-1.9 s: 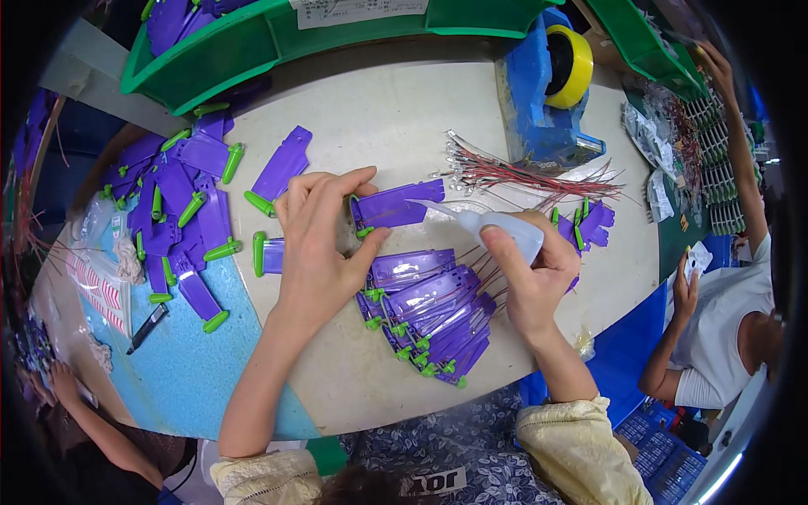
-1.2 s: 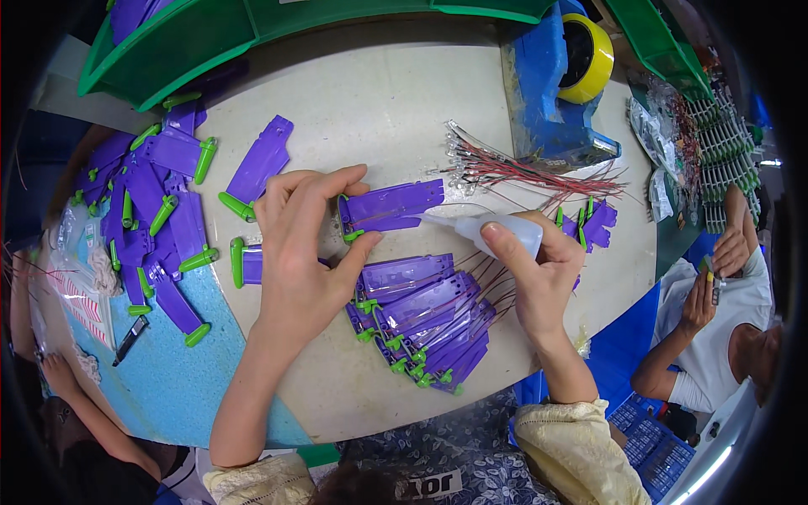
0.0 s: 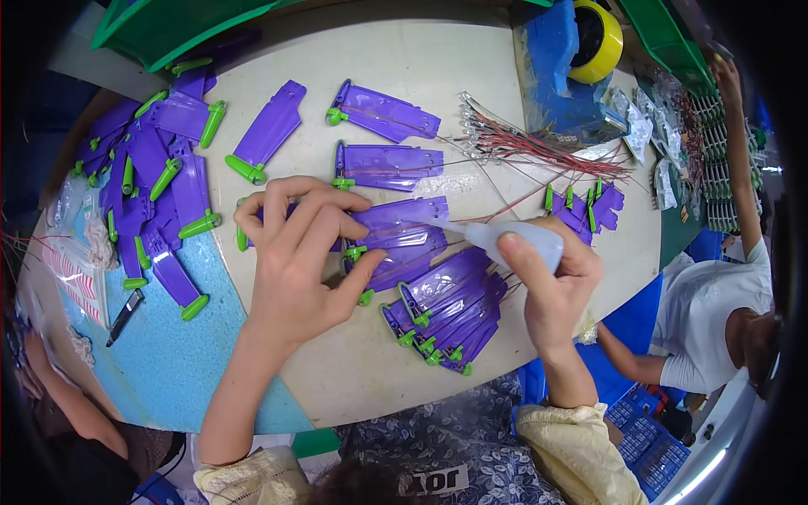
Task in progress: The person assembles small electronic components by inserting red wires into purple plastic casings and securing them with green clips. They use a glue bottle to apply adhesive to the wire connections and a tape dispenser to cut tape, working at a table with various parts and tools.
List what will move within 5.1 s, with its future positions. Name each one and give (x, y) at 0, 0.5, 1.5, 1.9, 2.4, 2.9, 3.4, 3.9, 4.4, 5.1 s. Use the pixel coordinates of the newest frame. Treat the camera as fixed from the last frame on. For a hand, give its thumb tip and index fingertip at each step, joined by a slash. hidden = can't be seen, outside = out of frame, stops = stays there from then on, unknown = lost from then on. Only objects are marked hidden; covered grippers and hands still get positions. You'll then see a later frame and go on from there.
translucent glue bottle: (520, 244) (545, 248) (552, 270) (499, 236) (478, 46) (464, 43) (464, 43) (464, 43) (465, 41) (513, 254)
crumpled white tissue: (96, 240) (96, 240) (96, 240) (96, 240) (98, 227) (100, 217) (412, 204) (436, 169) (118, 263) (118, 263)
purple casing with red wire: (401, 221) (393, 207) (386, 176) (386, 176) (386, 176) (386, 176) (386, 176) (393, 169) (375, 147) (375, 147)
purple casing with red wire: (401, 263) (401, 263) (401, 263) (401, 263) (401, 263) (401, 263) (370, 207) (382, 207) (370, 174) (370, 174)
purple casing with red wire: (444, 278) (444, 278) (422, 262) (409, 259) (407, 258) (407, 258) (407, 258) (407, 258) (407, 258) (390, 230)
left hand: (367, 256)/(350, 241) (366, 251)/(354, 231) (383, 291)/(372, 286) (378, 287)/(368, 278) (209, 260)/(196, 245) (93, 259)/(75, 247) (352, 239)/(349, 216) (351, 238)/(346, 220) (374, 209)/(378, 156) (370, 259)/(365, 218)
right hand: (498, 239)/(502, 235) (533, 238)/(526, 243) (537, 261)/(531, 262) (475, 227)/(482, 230) (467, 53)/(470, 25) (472, 203)/(502, 125) (429, 239)/(431, 226) (450, 214)/(437, 192) (458, 42)/(476, 22) (485, 253)/(493, 241)

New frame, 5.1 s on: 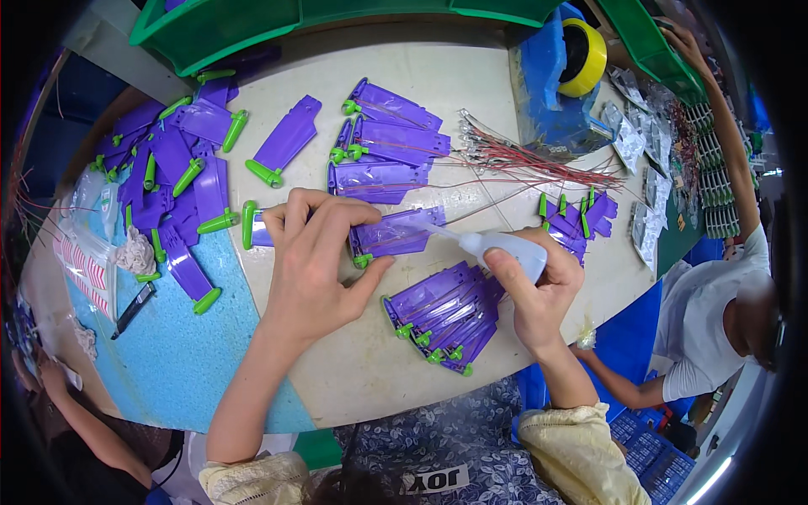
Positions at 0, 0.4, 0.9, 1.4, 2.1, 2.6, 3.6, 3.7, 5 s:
translucent glue bottle: (508, 254) (511, 259) (523, 273) (514, 285) (477, 60) (463, 70) (487, 101) (491, 126) (502, 289)
crumpled white tissue: (133, 254) (133, 254) (133, 254) (133, 254) (134, 248) (428, 215) (123, 286) stops
purple casing with red wire: (395, 234) (396, 233) (390, 219) (390, 219) (390, 219) (383, 222) (391, 215) stops
purple casing with red wire: (429, 290) (429, 290) (403, 265) (403, 268) (402, 246) stops
purple casing with red wire: hidden hidden hidden hidden (437, 292) (437, 292) (437, 292) (434, 286) (397, 254)
purple casing with red wire: hidden hidden hidden hidden hidden hidden (457, 306) (457, 306) (420, 289)
left hand: (376, 262)/(372, 222) (376, 264)/(371, 220) (376, 292)/(364, 283) (378, 292)/(367, 279) (142, 247)/(130, 225) (359, 264)/(357, 241) (394, 296)/(395, 277) (400, 312)/(402, 294) (391, 312)/(385, 302)
right hand: (482, 254)/(490, 244) (490, 254)/(495, 253) (511, 270)/(508, 269) (497, 283)/(498, 280) (466, 68)/(486, 35) (443, 250)/(440, 235) (470, 103)/(477, 78) (477, 137)/(478, 107) (488, 290)/(494, 285)

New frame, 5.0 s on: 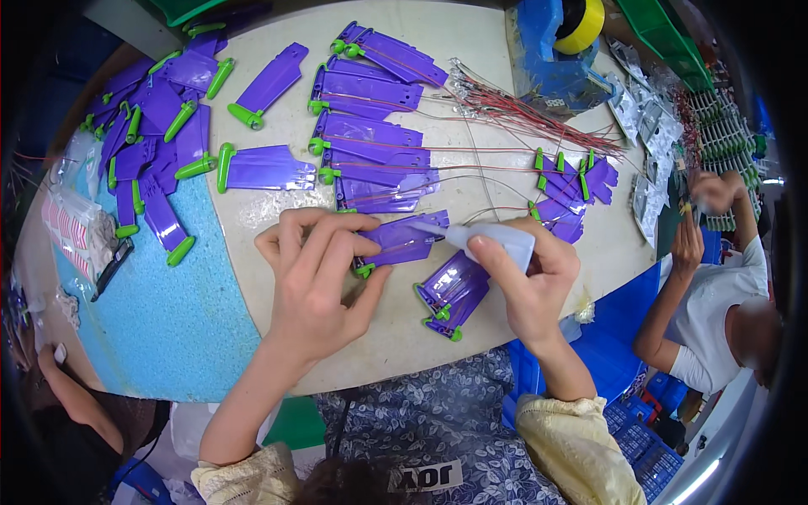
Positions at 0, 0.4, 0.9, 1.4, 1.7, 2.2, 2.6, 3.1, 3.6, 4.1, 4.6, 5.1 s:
translucent glue bottle: (495, 244) (544, 262) (521, 282) (510, 310) (506, 325) (473, 327) (476, 296) (450, 249) (481, 228) (460, 212) (438, 172) (432, 127)
purple casing with red wire: (404, 239) (385, 235) stops
purple casing with red wire: (449, 280) (449, 280) (414, 265) (391, 248) stops
purple casing with red wire: (460, 307) (460, 307) (460, 307) (414, 294) (413, 297) (406, 298) stops
left hand: (373, 268)/(365, 253) (409, 313)/(398, 290) (382, 290)/(375, 280) (388, 317)/(376, 307) (389, 319)/(378, 306) (280, 294)/(269, 274) (276, 280)/(267, 258) (278, 267)/(276, 246) (300, 246)/(325, 208) (308, 254)/(348, 214) stops
right hand: (479, 242)/(486, 239) (526, 255)/(527, 255) (490, 280)/(500, 269) (487, 306)/(498, 297) (485, 318)/(496, 308) (441, 330)/(456, 316) (437, 299)/(457, 285) (407, 250)/(429, 237) (443, 223)/(456, 219) (427, 212)/(444, 199) (399, 171)/(420, 160) (390, 124)/(413, 119)

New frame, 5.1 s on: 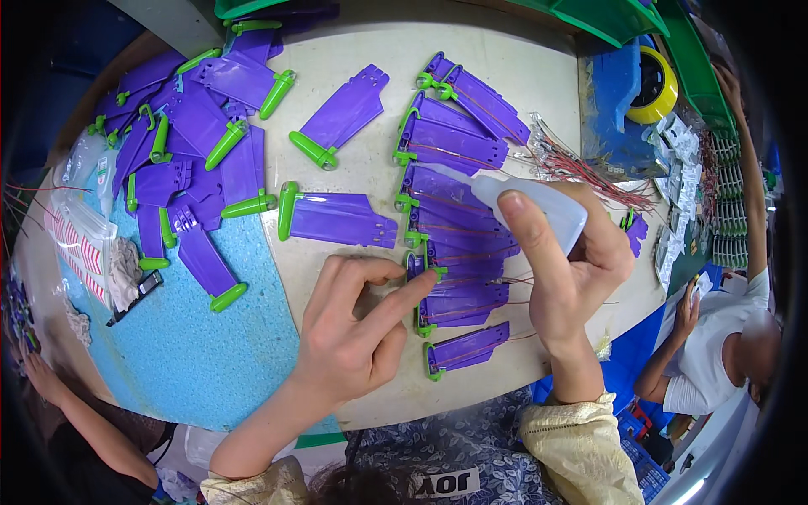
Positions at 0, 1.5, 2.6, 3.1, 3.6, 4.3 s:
translucent glue bottle: (535, 212) (564, 119) (549, 56) (541, 47) stops
purple casing with red wire: (475, 91) (475, 91) (462, 96) (401, 85) (330, 274) (539, 376)
purple cover with green tip: hidden hidden hidden (637, 240) (638, 243) (548, 401)
left hand: (376, 309)/(427, 274) (351, 94)/(395, 66) (416, 104)/(447, 53) (364, 86)/(365, 53) (277, 305)/(263, 227) (511, 401)/(514, 350)
right hand: (495, 198)/(512, 193) (541, 104)/(544, 116) (535, 63)/(555, 41) (617, 171)/(634, 143) (630, 234)/(631, 213) (542, 385)/(541, 376)

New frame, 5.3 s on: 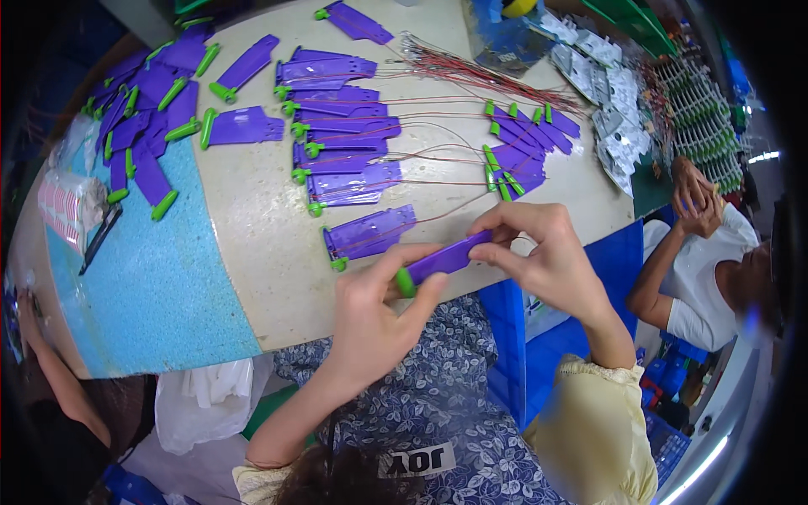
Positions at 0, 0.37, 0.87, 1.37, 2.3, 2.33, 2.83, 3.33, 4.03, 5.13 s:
purple casing with red wire: (444, 263) (433, 259) (424, 319) (351, 318) (379, 260) (380, 259) (423, 244) (383, 251) (406, 261) (353, 280)
purple casing with red wire: (355, 186) (355, 186) (355, 186) (355, 186) (355, 186) (355, 186) (355, 186) (355, 186) (355, 186) (353, 219)
purple casing with red wire: (370, 235) (370, 235) (370, 235) (365, 239) (418, 252) (419, 252) (434, 255) (426, 249) (406, 255) (356, 279)
purple cover with green tip: (444, 261) (436, 261) (425, 319) (350, 318) (373, 261) (374, 261) (379, 255) (383, 250) (408, 260) hidden
purple cover with green tip: (554, 133) (554, 133) (554, 143) (358, 238) (408, 251) (410, 251) (428, 257) (424, 246) (413, 253) hidden
purple cover with green tip: (563, 121) (563, 121) (563, 121) (563, 121) (563, 121) (563, 121) (563, 121) (563, 121) (563, 121) (357, 223)
left hand: (432, 274)/(427, 244) (437, 256)/(441, 257) (425, 324)/(424, 310) (338, 333)/(328, 328) (417, 282)/(403, 244) (419, 281)/(405, 244) (437, 273)/(422, 242) (406, 267)/(398, 239) (409, 238)/(416, 254) (326, 313)/(330, 288)
right hand: (472, 261)/(471, 234) (510, 272)/(509, 268) (557, 162)/(567, 151) (382, 229)/(374, 216) (419, 266)/(431, 251) (421, 263)/(433, 248) (434, 265)/(461, 234) (449, 249)/(459, 219) (470, 289)/(468, 281) (370, 212)/(360, 196)

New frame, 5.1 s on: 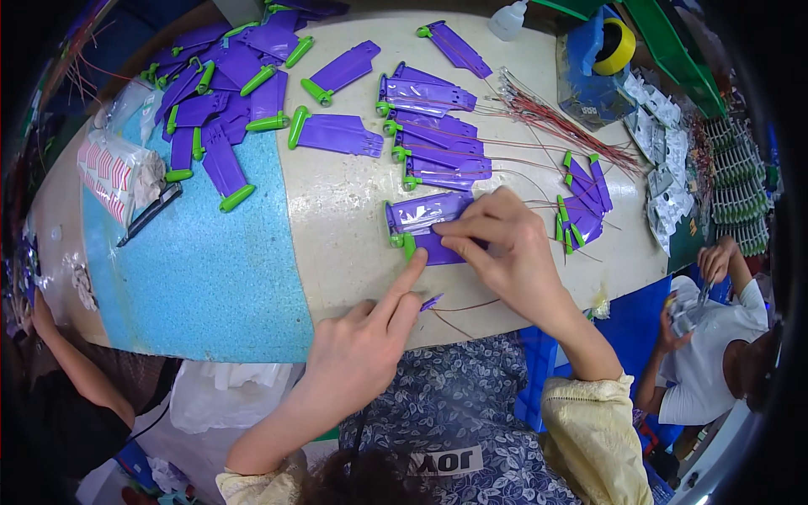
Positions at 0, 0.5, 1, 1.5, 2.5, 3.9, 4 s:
purple casing with red wire: (427, 304) (400, 312) (449, 250) (418, 264) (377, 246) (399, 278) (392, 285)
purple casing with red wire: (436, 246) (433, 251) (477, 262) (469, 268) (382, 244) (403, 277) (396, 284)
purple casing with red wire: (429, 303) (403, 310) (452, 248) (420, 261) (379, 245) (399, 278) (392, 285)
purple cover with green tip: hidden (400, 312) (449, 250) (418, 264) (377, 246) (399, 278) (392, 285)
purple cover with green tip: hidden (403, 310) (452, 248) (420, 261) (379, 245) (399, 278) (392, 285)
purple cover with green tip: (436, 249) (430, 249) (474, 258) (466, 263) (414, 246) (411, 279) (405, 286)
purple cover with green tip: (600, 183) (600, 183) (600, 183) (600, 183) (617, 185) (630, 159) (635, 160)
left hand: (391, 328)/(401, 307) (391, 323)/(385, 306) (470, 273)/(457, 241) (440, 279)/(431, 245) (392, 240)/(386, 228) (395, 294)/(396, 267) (388, 301)/(388, 276)
right hand: (452, 242)/(445, 226) (434, 264)/(433, 238) (460, 272)/(488, 236) (492, 268)/(503, 248) (614, 200)/(620, 202) (630, 143)/(626, 133) (637, 152)/(633, 142)

